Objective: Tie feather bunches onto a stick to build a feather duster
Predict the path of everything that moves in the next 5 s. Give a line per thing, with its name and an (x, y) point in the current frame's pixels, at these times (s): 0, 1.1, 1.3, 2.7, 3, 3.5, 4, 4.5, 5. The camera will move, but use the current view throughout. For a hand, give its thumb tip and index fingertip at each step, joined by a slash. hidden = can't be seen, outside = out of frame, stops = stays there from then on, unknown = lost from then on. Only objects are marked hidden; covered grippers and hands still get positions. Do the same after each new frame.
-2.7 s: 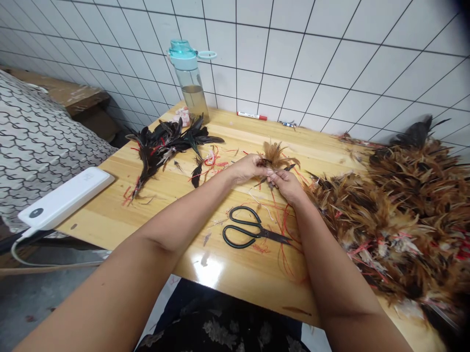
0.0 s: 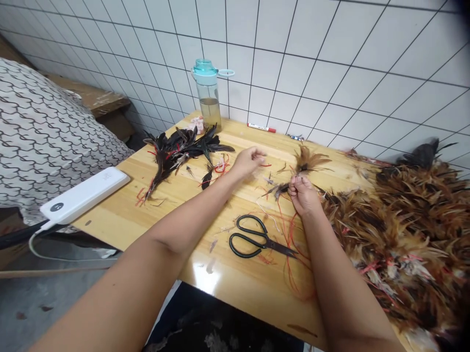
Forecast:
small bunch of brown feathers: (303, 164) (313, 166) (311, 166) (308, 168) (309, 166) (306, 166) (306, 166) (306, 165) (316, 165)
small thin brown feather: (270, 181) (271, 180) (272, 180) (279, 170) (280, 177) (275, 179) (270, 180) (266, 170) (292, 167)
left hand: (265, 161)/(267, 156) (267, 174)/(272, 176) (268, 174)/(269, 175) (270, 171)/(272, 172) (272, 182)/(277, 183) (269, 183)/(270, 186) (265, 177)/(268, 178) (257, 167)/(260, 169) (283, 162)/(284, 163)
right hand: (293, 177)/(296, 183) (302, 173)/(303, 180) stops

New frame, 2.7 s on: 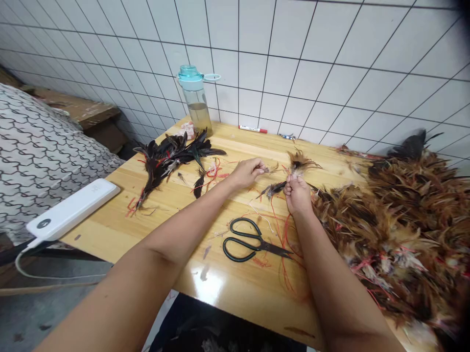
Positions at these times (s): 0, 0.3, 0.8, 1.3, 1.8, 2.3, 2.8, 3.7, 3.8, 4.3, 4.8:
small bunch of brown feathers: (297, 166) (298, 164) (296, 165) (296, 164) (296, 164) (306, 163) (309, 163) (313, 163) (313, 162) (310, 162) (309, 161)
small thin brown feather: (269, 170) (271, 178) (266, 179) (261, 181) (257, 171) (283, 166) (281, 165) (291, 173) (291, 173) (277, 159) (276, 160)
left hand: (262, 171)/(263, 172) (264, 182)/(269, 183) (261, 184)/(263, 187) (257, 178)/(260, 179) (248, 169)/(251, 171) (274, 162)/(276, 163) (273, 160)/(275, 161) (282, 167)/(288, 169) (281, 168)/(288, 170) (268, 159)/(267, 159) (276, 161)/(277, 160)

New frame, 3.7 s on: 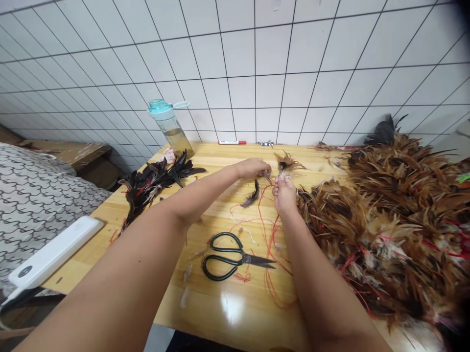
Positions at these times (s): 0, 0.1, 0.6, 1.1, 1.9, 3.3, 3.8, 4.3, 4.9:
small bunch of brown feathers: (285, 165) (284, 164) (282, 164) (281, 164) (282, 165) hidden hidden (275, 166) (273, 168)
small thin brown feather: (269, 178) (269, 178) (253, 167) (252, 168) (250, 169) (250, 169) (253, 171) (268, 175) hidden
left hand: (261, 174)/(268, 174) (260, 174)/(268, 175) (247, 168)/(248, 168) (254, 168)/(255, 167) (245, 169)/(243, 168) (242, 169)/(244, 170) (245, 172)/(247, 172) (268, 173)/(266, 178) (267, 178)/(263, 177)

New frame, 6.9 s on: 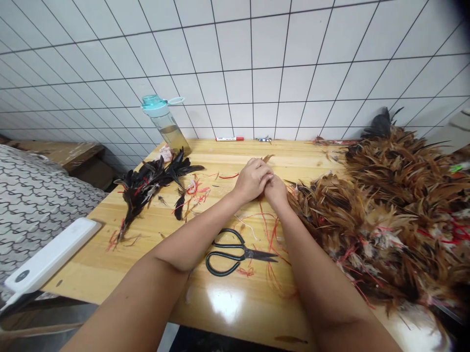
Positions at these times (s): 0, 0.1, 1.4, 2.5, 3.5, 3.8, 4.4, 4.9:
small bunch of brown feathers: (266, 164) (266, 164) (269, 164) (290, 162) (276, 162) (274, 161) (272, 161) (248, 171)
left hand: (270, 174)/(273, 176) (268, 171)/(270, 174) (261, 172)/(264, 174) (264, 159)/(268, 160) (185, 169)/(190, 169) (186, 169)/(189, 169) (201, 172)/(202, 171) (240, 187)/(238, 188)
right hand: (263, 177)/(261, 183) (263, 177)/(261, 183) (265, 174)/(263, 181) (281, 167)/(283, 174) (268, 172)/(274, 177) (267, 173)/(273, 177) (267, 172)/(271, 179) (246, 184)/(249, 191)

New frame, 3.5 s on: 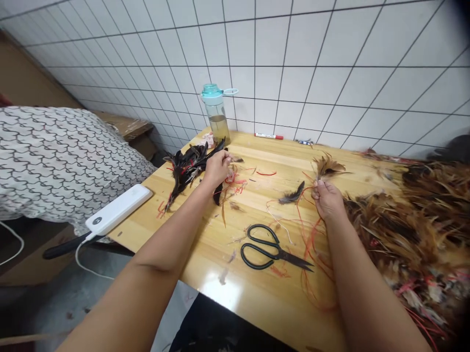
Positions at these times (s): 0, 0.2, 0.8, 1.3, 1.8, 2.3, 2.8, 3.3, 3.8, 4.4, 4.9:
small bunch of brown feathers: (325, 169) (323, 168) (321, 168) (293, 173) (286, 176) (292, 175) stops
long red string: (311, 241) (310, 240) (311, 240) (303, 246) (301, 248) (305, 249) stops
single black feather: (217, 195) (217, 195) (217, 195) (217, 195) (217, 195) (216, 194) (215, 192) (225, 182) (215, 191) stops
left hand: (229, 159)/(233, 161) (229, 159)/(232, 160) (244, 165)/(245, 165) (283, 188)/(280, 188) (277, 189)/(276, 189) (240, 164)/(243, 164) (224, 179)/(223, 179) (225, 167)/(226, 167) (226, 180)/(226, 178) (214, 164)/(223, 161) (219, 164)/(218, 164)
right hand: (315, 178)/(318, 184) (314, 180)/(316, 185) (314, 178)/(314, 186) (287, 185)/(288, 194) (280, 191)/(286, 199) (283, 189)/(283, 195) stops

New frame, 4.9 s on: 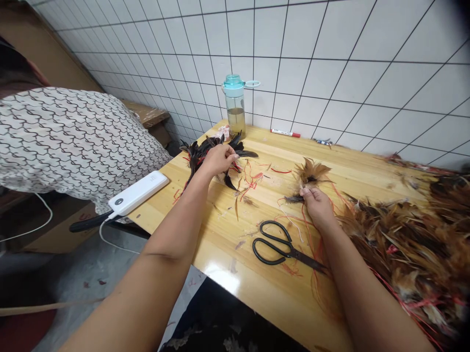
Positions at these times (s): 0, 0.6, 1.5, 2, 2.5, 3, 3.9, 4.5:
small bunch of brown feathers: (311, 174) (310, 174) hidden hidden (307, 175) (291, 178) (293, 176) (294, 175)
long red string: (317, 254) (316, 255) hidden hidden (317, 256) (316, 254) (326, 208) (328, 207)
left hand: (235, 158)/(234, 157) (240, 173)/(249, 172) (250, 174)/(251, 175) (275, 184)/(277, 185) (279, 191)/(280, 192) (282, 190)/(284, 192) (290, 191)/(286, 195) (288, 193)/(287, 196)

